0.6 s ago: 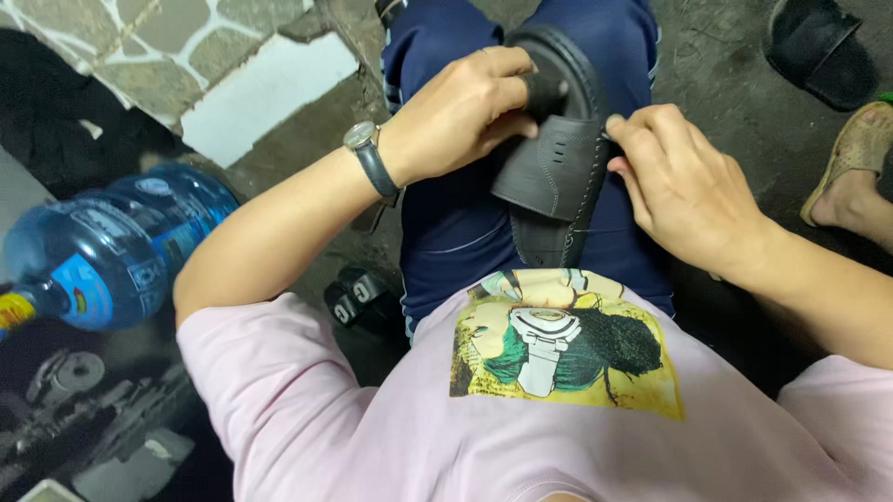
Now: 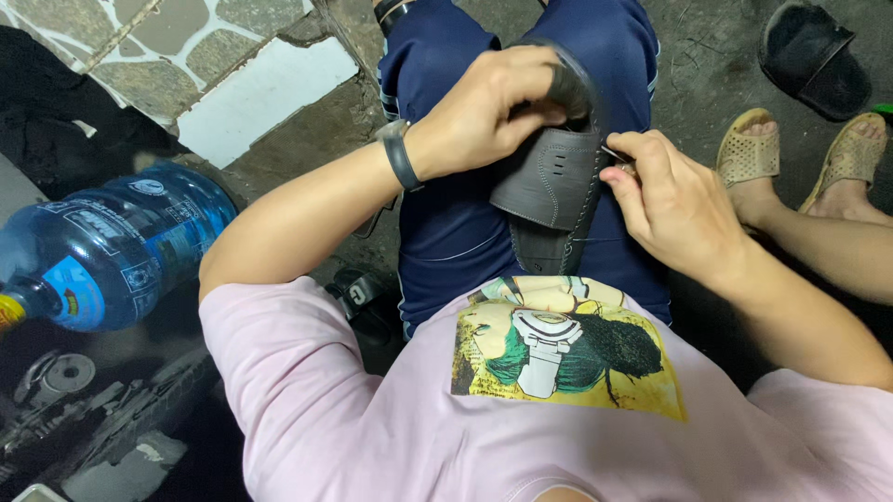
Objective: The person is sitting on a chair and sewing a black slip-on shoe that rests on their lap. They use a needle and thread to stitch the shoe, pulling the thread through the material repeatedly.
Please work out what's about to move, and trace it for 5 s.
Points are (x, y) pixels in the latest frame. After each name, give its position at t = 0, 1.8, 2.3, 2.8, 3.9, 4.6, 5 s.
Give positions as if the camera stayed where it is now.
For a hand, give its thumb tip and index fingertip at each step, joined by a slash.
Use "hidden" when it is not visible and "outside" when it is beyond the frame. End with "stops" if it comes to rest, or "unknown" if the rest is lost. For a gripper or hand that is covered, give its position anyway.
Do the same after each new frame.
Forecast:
wooden-handled stitching needle: (617, 156) (738, 164) hidden hidden (649, 132) (603, 133) (610, 147)
thin sewing thread: (600, 153) (609, 160) (602, 132) (599, 124) (585, 140) (457, 95) hidden
left hand: (568, 118)/(583, 116) (496, 125)/(494, 140) (355, 88)/(362, 48) (512, 136)/(485, 122) (530, 226)/(512, 82) (561, 256)/(587, 101) (555, 125)/(587, 96)
right hand: (611, 181)/(619, 146) (675, 206)/(680, 204) unknown

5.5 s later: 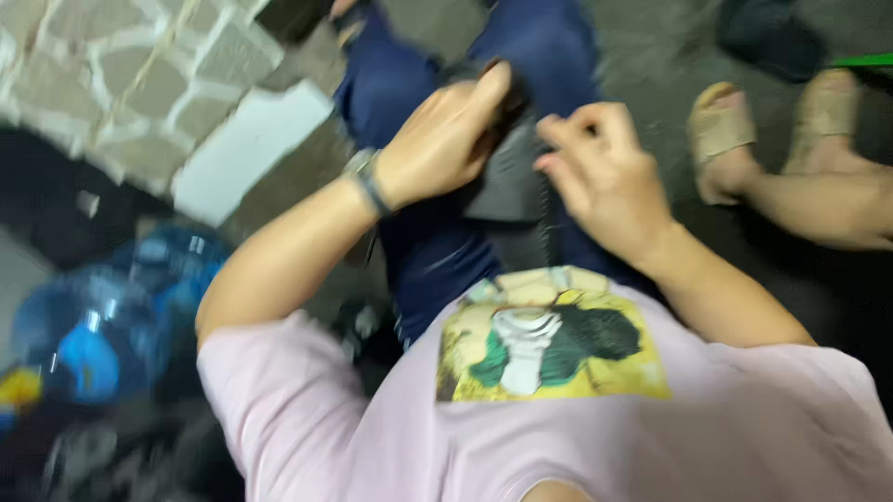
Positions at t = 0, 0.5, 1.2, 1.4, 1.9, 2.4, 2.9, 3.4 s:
black slip-on sandal: (513, 167) (542, 178) (548, 182) (543, 181) (526, 190) (528, 183) (528, 176) (525, 168)
wooden-handled stitching needle: hidden hidden (566, 143) (785, 42) hidden hidden hidden hidden
thin sewing thread: hidden hidden (525, 130) (461, 122) outside hidden hidden hidden
left hand: (479, 142)/(506, 90) (480, 139)/(480, 138) (441, 134)/(440, 147) (334, 134)/(345, 138) (480, 144)/(480, 82) (502, 161)/(490, 98) (500, 157)/(488, 94) (486, 142)/(483, 95)
right hand: (549, 164)/(546, 132) (605, 197)/(540, 169) (531, 172)/(544, 167) (724, 98)/(670, 8) outside (536, 127)/(514, 87) (527, 141)/(508, 103) (529, 123)/(507, 98)

